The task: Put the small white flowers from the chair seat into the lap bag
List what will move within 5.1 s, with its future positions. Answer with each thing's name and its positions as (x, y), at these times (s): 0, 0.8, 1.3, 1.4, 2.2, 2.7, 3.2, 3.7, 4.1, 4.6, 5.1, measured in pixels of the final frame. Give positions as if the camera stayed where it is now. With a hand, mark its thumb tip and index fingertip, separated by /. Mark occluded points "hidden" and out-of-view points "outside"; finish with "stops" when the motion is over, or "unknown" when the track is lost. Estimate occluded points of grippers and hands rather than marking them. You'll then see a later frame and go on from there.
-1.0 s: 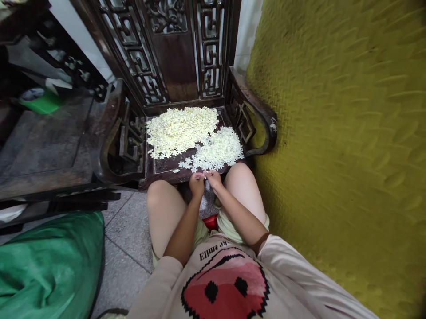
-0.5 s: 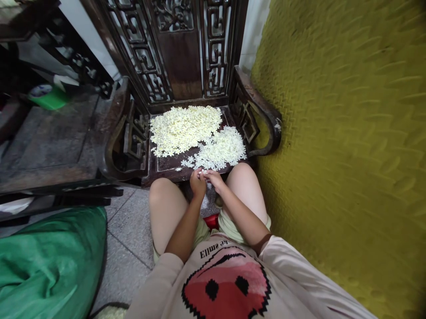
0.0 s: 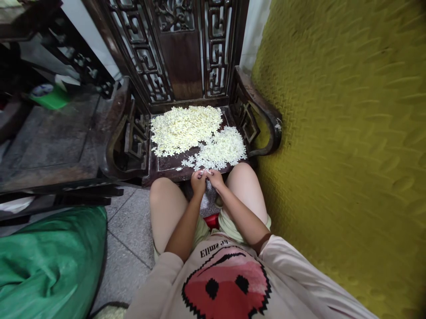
left hand: (205, 172)/(204, 173) (198, 171)/(198, 171) (199, 173)/(200, 172) (201, 173)/(200, 172) (204, 174)/(205, 175) (199, 172)/(204, 177) (192, 169)/(196, 169) (204, 171)/(204, 172) (201, 171)/(204, 174) (184, 172)/(176, 168) (187, 169)/(188, 168)
right hand: (205, 172)/(207, 176) (207, 167)/(211, 170) (207, 170)/(206, 169) (204, 172)/(203, 173) (203, 170)/(205, 173) (202, 173)/(201, 174) (205, 171)/(206, 170) (207, 171)/(207, 170) (204, 171)/(205, 174) (208, 167)/(208, 165) (207, 170)/(206, 171)

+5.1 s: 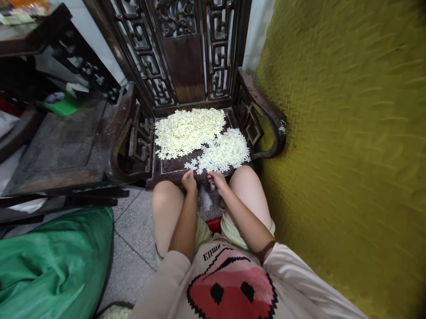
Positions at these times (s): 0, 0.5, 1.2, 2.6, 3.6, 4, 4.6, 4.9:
bunch of small white flowers: (202, 178) (200, 179) (193, 170) (198, 169) (211, 197) stops
left hand: (190, 171)/(191, 170) (202, 173)/(201, 180) (187, 165)/(193, 168) (197, 166)/(196, 164) (208, 197)/(209, 193) (211, 199)/(211, 195) stops
right hand: (209, 173)/(208, 174) (202, 177)/(202, 176) (211, 166)/(211, 164) (202, 167)/(198, 172) (212, 200)/(210, 196) stops

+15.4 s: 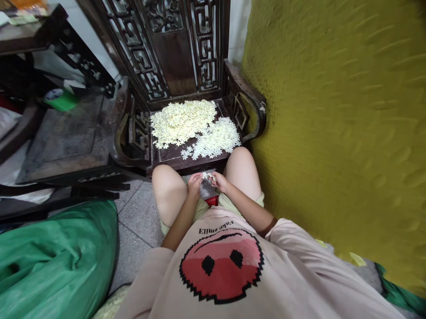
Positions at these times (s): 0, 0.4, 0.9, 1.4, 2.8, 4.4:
right hand: (211, 174)/(210, 175) (208, 176)/(208, 176) (206, 176)/(206, 176) (206, 175)/(207, 174) (206, 173)/(206, 174) (202, 178)/(204, 178)

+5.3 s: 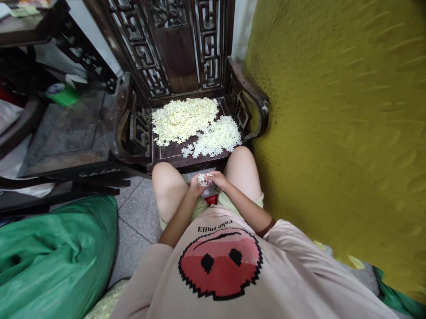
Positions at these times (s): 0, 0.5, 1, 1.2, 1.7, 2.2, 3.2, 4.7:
right hand: (203, 177)/(205, 177) (204, 176)/(205, 177) (205, 174)/(206, 173) (204, 176)/(206, 175) (206, 174)/(206, 174) (208, 174)/(208, 172) (210, 170)/(208, 170) (207, 171)/(206, 173)

